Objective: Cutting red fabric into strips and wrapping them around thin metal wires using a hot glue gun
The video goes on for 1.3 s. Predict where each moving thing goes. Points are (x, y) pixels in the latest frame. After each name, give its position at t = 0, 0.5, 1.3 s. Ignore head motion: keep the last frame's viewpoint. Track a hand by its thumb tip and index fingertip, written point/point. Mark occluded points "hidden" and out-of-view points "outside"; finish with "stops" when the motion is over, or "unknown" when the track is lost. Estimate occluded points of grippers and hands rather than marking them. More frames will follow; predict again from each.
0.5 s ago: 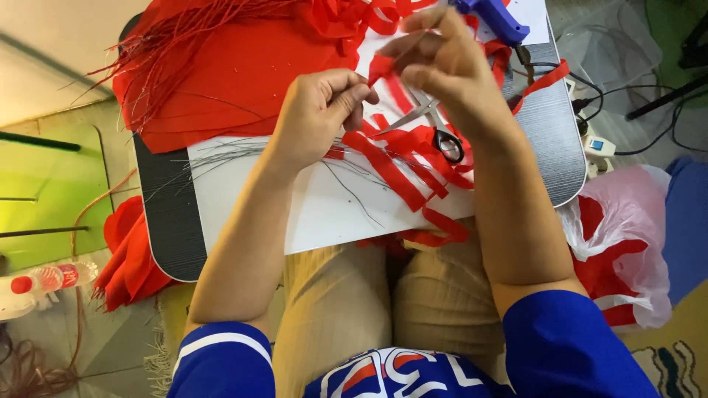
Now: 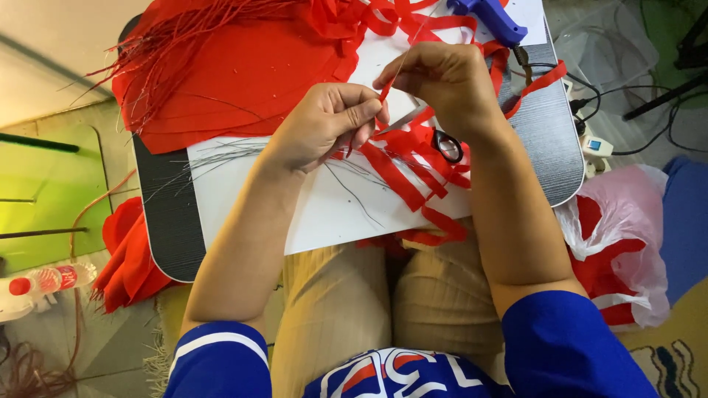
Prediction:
left hand: (377, 105)/(383, 120) (375, 93)/(377, 94) (373, 97)/(379, 101)
right hand: (393, 85)/(387, 78) (393, 84)/(398, 80) (415, 75)/(416, 70)

